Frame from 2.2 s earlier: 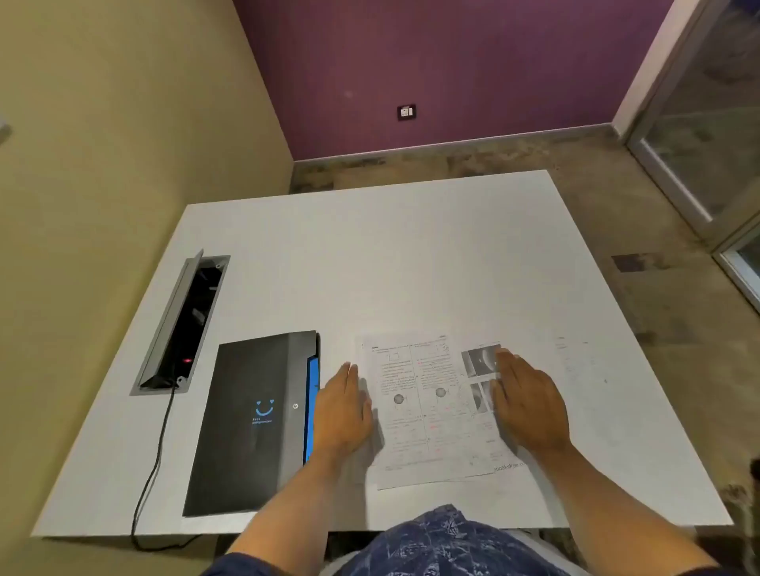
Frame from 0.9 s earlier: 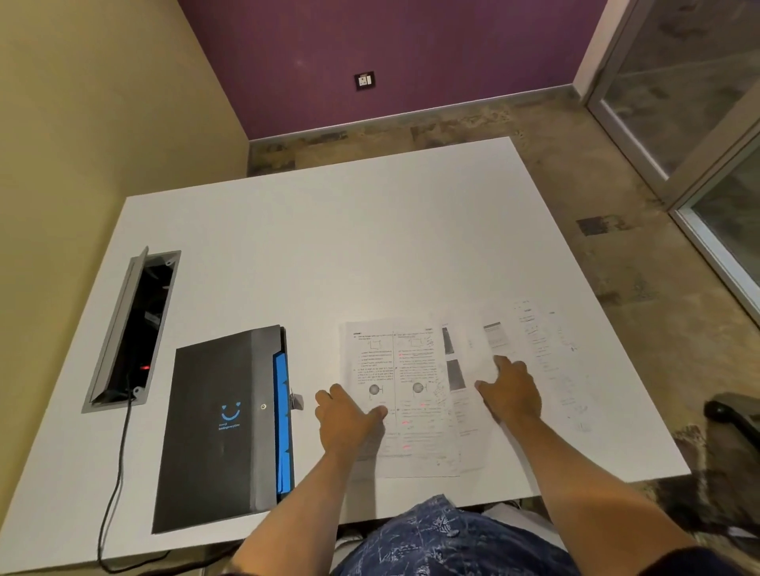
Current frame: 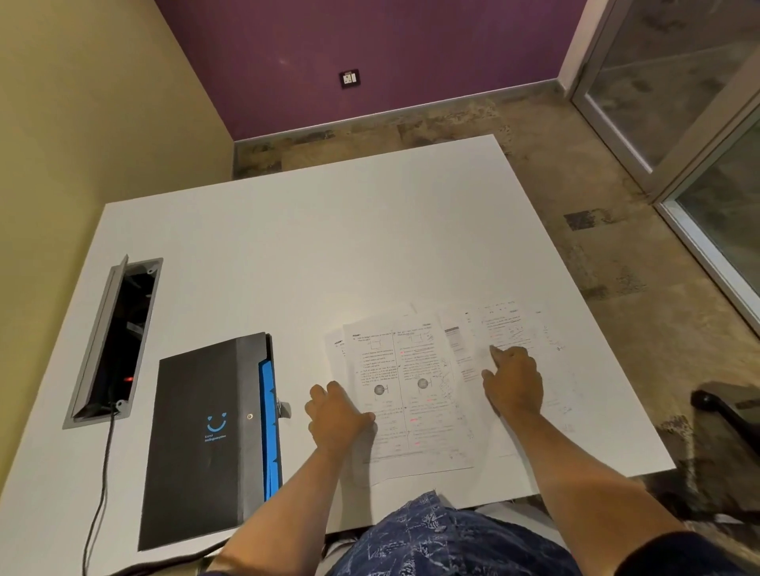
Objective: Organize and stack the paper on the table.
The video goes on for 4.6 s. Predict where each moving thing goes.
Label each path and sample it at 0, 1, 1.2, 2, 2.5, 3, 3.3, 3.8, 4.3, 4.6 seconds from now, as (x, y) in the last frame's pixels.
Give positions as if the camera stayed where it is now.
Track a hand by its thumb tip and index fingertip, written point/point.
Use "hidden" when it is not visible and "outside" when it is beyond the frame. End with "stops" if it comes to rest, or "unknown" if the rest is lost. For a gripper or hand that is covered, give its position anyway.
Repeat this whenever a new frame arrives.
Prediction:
stack of printed papers: (427, 392) (438, 394) (437, 394) (442, 391) (429, 388) (409, 354) (406, 327) (409, 345) (411, 370) (407, 371)
left hand: (375, 416)/(340, 395) (391, 411)/(361, 393) (392, 409)/(361, 387) (404, 400)/(381, 383) (394, 395)/(374, 372) (387, 356)/(378, 334) (384, 345)/(376, 311) (382, 369)/(373, 344) (386, 359)/(384, 345) (379, 356)/(379, 350)
right hand: (486, 373)/(496, 350) (521, 379)/(556, 364) (513, 377)/(543, 359) (479, 358)/(477, 353) (442, 380)/(438, 362) (435, 356)/(431, 333) (431, 342)/(433, 304) (435, 361)/(439, 327) (428, 350)/(424, 326) (429, 350)/(425, 327)

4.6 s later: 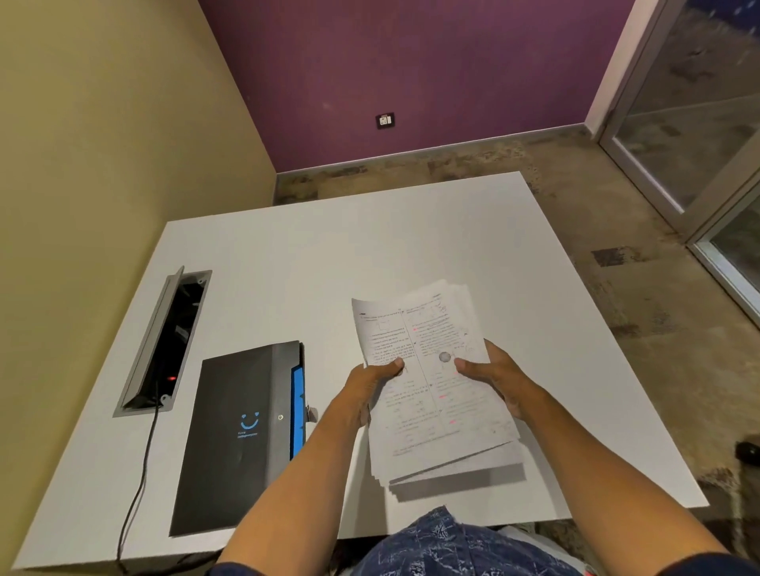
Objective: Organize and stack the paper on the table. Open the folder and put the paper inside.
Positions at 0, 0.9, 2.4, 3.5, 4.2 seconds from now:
stack of printed papers: (432, 381) (426, 364) (414, 401) stops
black expanding folder with blue dividers: (240, 432) (240, 432) (240, 432) (245, 430) (244, 416)
left hand: (407, 364)/(405, 361) (403, 357)/(398, 339) (345, 391)/(349, 390) (303, 424)/(266, 406) (266, 396)/(256, 386)
right hand: (454, 362)/(450, 341) (453, 359)/(449, 341) (433, 389)/(431, 370) (299, 415)/(320, 418) (298, 383)/(303, 390)

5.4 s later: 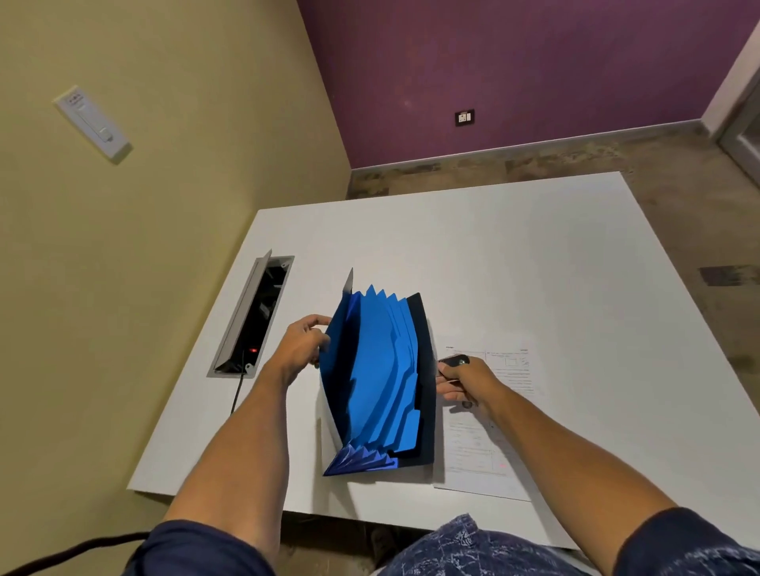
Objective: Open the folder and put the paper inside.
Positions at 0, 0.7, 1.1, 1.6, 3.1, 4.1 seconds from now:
stack of printed papers: (487, 418) (492, 414) (490, 411) (489, 412) (467, 321) (407, 365)
left hand: (320, 352)/(335, 332) (356, 353)/(356, 326) (358, 357)/(361, 329) (354, 357)/(357, 330) (352, 357)/(355, 332) (366, 353)/(365, 326)
right hand: (440, 370)/(438, 374) (503, 393)/(554, 391) (496, 413)/(547, 406) (507, 412)/(536, 417) (496, 330)/(504, 310) (426, 343)/(425, 320)

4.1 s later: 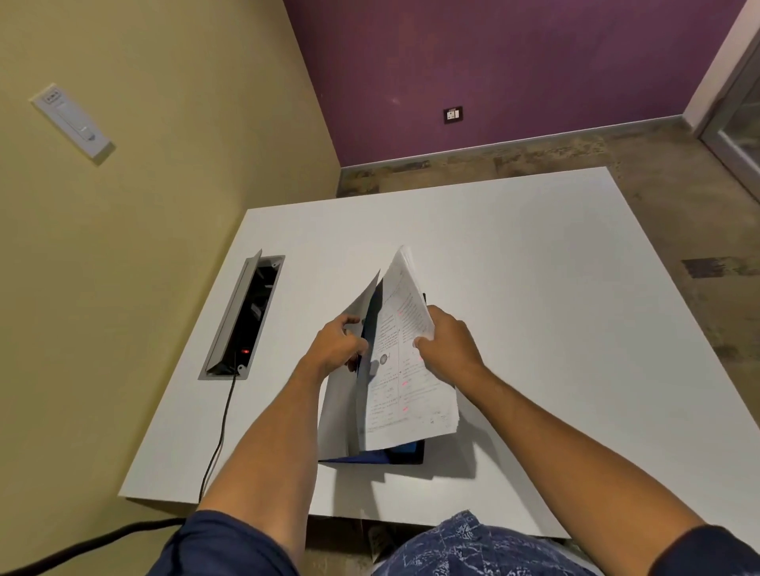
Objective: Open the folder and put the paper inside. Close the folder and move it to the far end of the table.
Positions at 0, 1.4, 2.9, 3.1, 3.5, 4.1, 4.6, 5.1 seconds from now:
stack of printed papers: (401, 362) (435, 377) hidden hidden hidden hidden hidden hidden
black expanding folder with blue dividers: (362, 382) (410, 381) (451, 392) stops
left hand: (360, 351)/(358, 324) (417, 357)/(408, 331) (437, 415)/(414, 379) (439, 413)/(414, 380) (432, 398)/(408, 382) (437, 408)/(412, 382) (428, 428)/(413, 382) (427, 428)/(413, 383)
right hand: (420, 340)/(418, 317) (474, 376)/(471, 379) (524, 400)/(534, 390) (517, 413)/(515, 406) (513, 418)/(504, 414) (521, 389)/(528, 375) (502, 394)/(499, 392) (501, 392)/(497, 392)

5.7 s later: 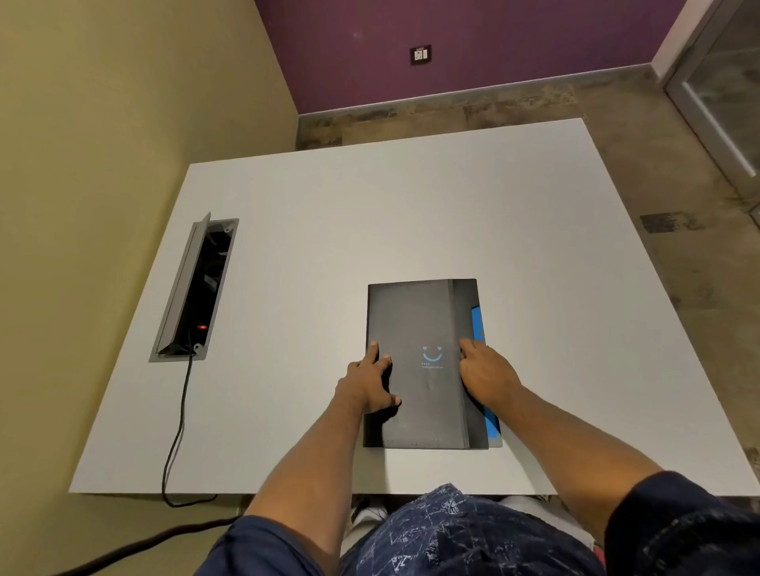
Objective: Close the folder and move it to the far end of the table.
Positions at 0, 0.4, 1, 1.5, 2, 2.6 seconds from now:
black expanding folder with blue dividers: (427, 362) (428, 363) (413, 340) (364, 265) (319, 230) (296, 198)
left hand: (398, 402)/(385, 355) (388, 395)/(360, 376) (377, 372)/(367, 365) (328, 301)/(320, 284) (300, 262)/(278, 260) (281, 252)/(266, 246)
right hand: (470, 366)/(463, 362) (489, 370)/(498, 386) (460, 353)/(474, 342) (407, 290)/(418, 270) (358, 257)/(369, 233) (331, 238)/(337, 222)

